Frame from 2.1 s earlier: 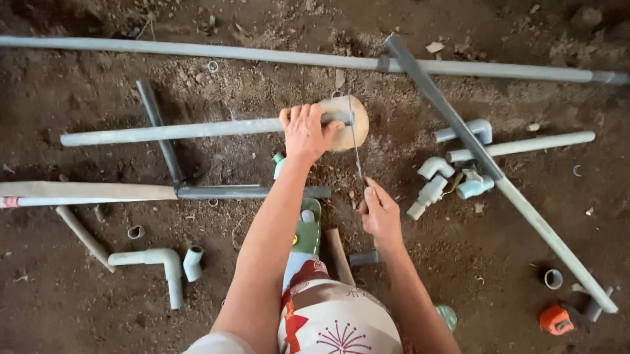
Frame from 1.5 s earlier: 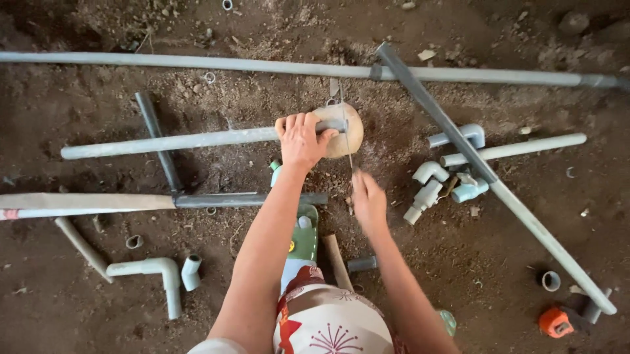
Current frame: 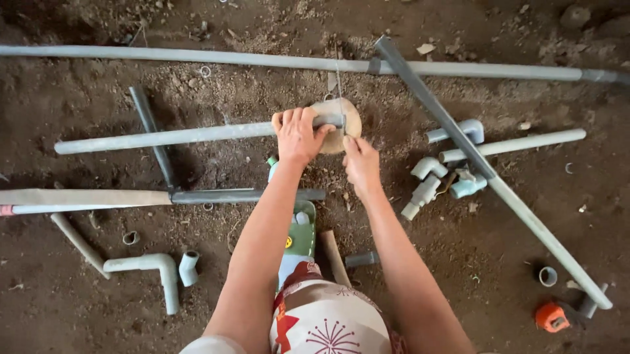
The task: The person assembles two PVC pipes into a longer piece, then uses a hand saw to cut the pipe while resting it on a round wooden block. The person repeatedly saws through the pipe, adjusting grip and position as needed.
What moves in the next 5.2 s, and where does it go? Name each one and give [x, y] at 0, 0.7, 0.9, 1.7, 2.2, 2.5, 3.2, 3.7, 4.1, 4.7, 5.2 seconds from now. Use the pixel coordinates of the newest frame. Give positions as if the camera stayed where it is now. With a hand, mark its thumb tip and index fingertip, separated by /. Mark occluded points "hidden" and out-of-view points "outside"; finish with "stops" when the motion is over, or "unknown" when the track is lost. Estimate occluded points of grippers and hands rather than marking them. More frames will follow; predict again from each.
thin hand saw with dark handle: [342, 106] [342, 113] [341, 108] [341, 108] [346, 152] [340, 104] [339, 111] [346, 152] [339, 105] [338, 108] [344, 147]
right hand: [350, 140]/[349, 143] [351, 150]/[345, 151] [350, 145]/[344, 151] [347, 142]/[344, 146] [354, 182]/[348, 184] [346, 139]/[344, 140] [347, 147]/[343, 150] [354, 185]/[350, 185] [345, 142]/[342, 145] [344, 146]/[342, 148] [351, 180]/[347, 184]

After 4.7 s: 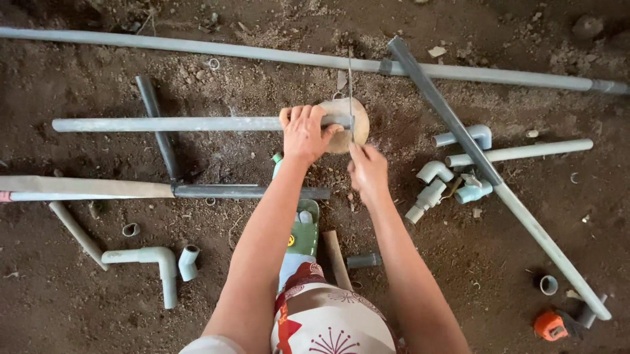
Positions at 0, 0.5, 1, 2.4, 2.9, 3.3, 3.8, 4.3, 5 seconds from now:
light gray straight PVC pipe: [203, 124] [202, 120] [207, 124] [253, 145] [228, 151] [243, 149] [262, 141] [255, 154] [245, 151]
thin hand saw with dark handle: [351, 108] [355, 149] [360, 111] [385, 198] [386, 206] [410, 192] [429, 166] [416, 185] [403, 164]
left hand: [340, 129]/[323, 117] [339, 127]/[323, 116] [334, 133]/[324, 117] [344, 149]/[361, 123] [340, 145]/[342, 120] [343, 148]/[348, 122] [364, 139]/[366, 116] [365, 125]/[363, 108] [356, 131]/[355, 113]
right hand: [355, 148]/[352, 150] [360, 183]/[355, 187] [358, 146]/[357, 150] [376, 249]/[391, 201] [378, 241]/[388, 206] [396, 235]/[404, 203] [416, 221]/[419, 188] [412, 247]/[418, 216] [397, 229]/[403, 198]

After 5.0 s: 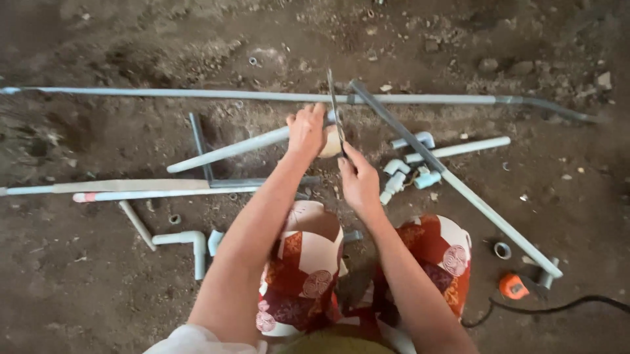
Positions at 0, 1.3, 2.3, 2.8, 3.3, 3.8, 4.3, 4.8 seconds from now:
thin hand saw with dark handle: [338, 121] [334, 121] [331, 115] [332, 130] [334, 124] [334, 130] [334, 124] [333, 133]

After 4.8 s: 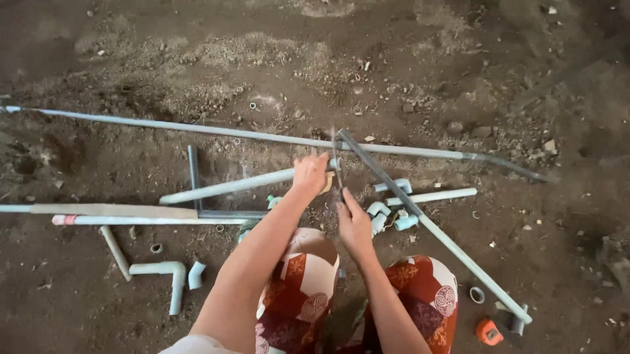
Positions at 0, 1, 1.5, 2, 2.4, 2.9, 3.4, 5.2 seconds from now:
light gray straight PVC pipe: [249, 182] [250, 180] [250, 181] [250, 184] [249, 186] [247, 186] [247, 183] [271, 193]
thin hand saw with dark handle: [338, 172] [338, 167] [336, 166] [337, 168] [334, 169] [335, 171] [334, 167] [356, 180]
left hand: [323, 171]/[325, 162] [325, 170]/[325, 159] [328, 175]/[325, 161] [320, 172]/[324, 164] [321, 179]/[324, 169] [320, 174]/[326, 171] [318, 170]/[323, 165] [426, 98]/[434, 83]
right hand: [340, 208]/[345, 193] [339, 203]/[344, 187] [340, 202]/[344, 186] [341, 208]/[343, 192] [338, 206]/[343, 191] [338, 206]/[342, 190] [337, 200]/[341, 185] [356, 209]/[359, 200]

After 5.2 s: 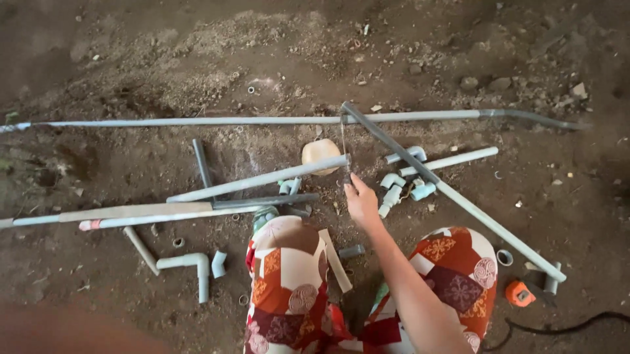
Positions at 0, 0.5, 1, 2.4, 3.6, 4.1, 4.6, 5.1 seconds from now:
light gray straight PVC pipe: [259, 180] [255, 185] [258, 183] [233, 181] stops
thin hand saw with dark handle: [345, 157] [343, 159] [348, 165] [330, 160] [331, 153] [329, 180] [325, 174] [327, 182]
right hand: [347, 187]/[352, 178] [344, 185]/[350, 176] [337, 185]/[343, 186] [336, 186]/[338, 184] [339, 183]/[339, 178] [338, 204]/[339, 201] [335, 199]/[335, 195] [333, 206]/[333, 203]

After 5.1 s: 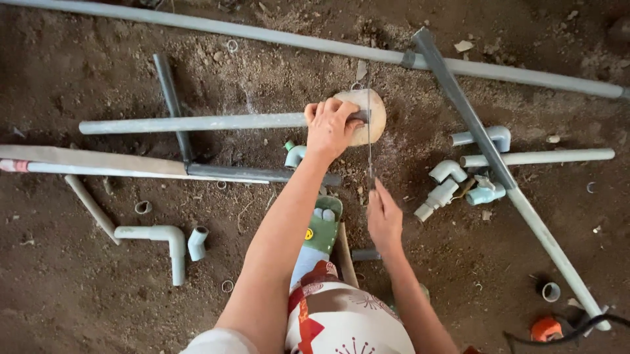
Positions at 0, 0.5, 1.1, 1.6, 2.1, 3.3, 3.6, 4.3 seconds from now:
thin hand saw with dark handle: [370, 146] [370, 119] [368, 110] [370, 133] [369, 154] [370, 133] [369, 107] [370, 114]
right hand: [374, 189]/[372, 177] [370, 166]/[372, 155] [369, 154]/[373, 143] [376, 173]/[375, 163] [371, 201]/[375, 187] [372, 183]/[374, 166] [368, 155]/[372, 140] [370, 163]/[374, 146]

